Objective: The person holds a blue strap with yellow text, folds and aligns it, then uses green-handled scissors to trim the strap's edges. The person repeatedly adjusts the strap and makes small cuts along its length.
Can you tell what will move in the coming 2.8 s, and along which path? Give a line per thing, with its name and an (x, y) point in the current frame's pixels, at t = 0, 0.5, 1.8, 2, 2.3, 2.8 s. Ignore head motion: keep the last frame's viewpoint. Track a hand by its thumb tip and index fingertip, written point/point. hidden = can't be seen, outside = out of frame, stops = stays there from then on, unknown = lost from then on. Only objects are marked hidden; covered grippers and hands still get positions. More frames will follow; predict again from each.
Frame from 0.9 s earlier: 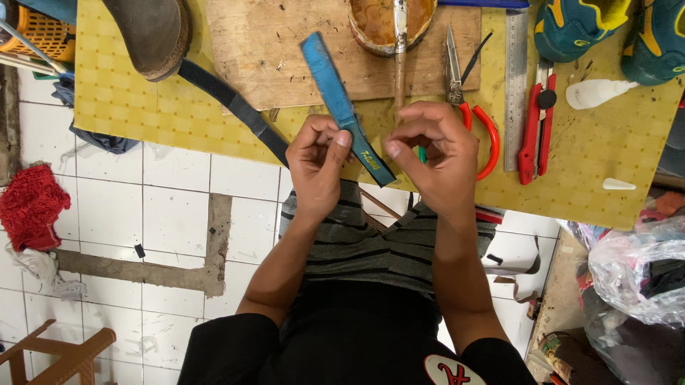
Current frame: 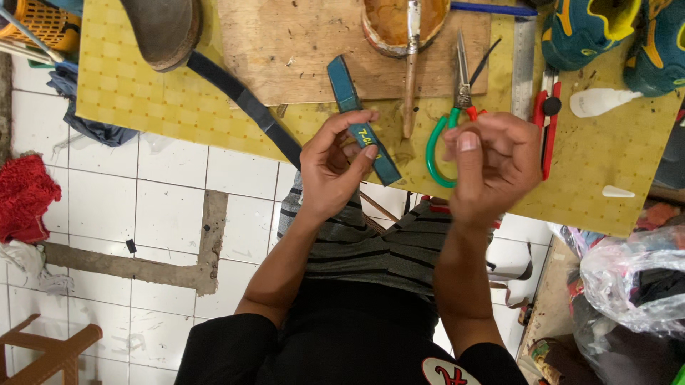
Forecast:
blue strap with yellow text: (360, 123) (375, 87) (396, 129) (394, 128) (390, 127) (405, 140)
scissors with green and red handles: (462, 105) (462, 105) (421, 248) (419, 248) (422, 248) (423, 258)
left hand: (376, 147)/(366, 114) (392, 136)/(387, 111) (394, 190)/(416, 148) (393, 191)/(412, 149) (392, 190)/(413, 150) (402, 204)/(427, 156)
right hand: (466, 135)/(484, 120) (457, 171)/(476, 101) (402, 295)/(404, 265) (401, 298)/(402, 268) (398, 292)/(407, 275) (407, 301)/(392, 240)

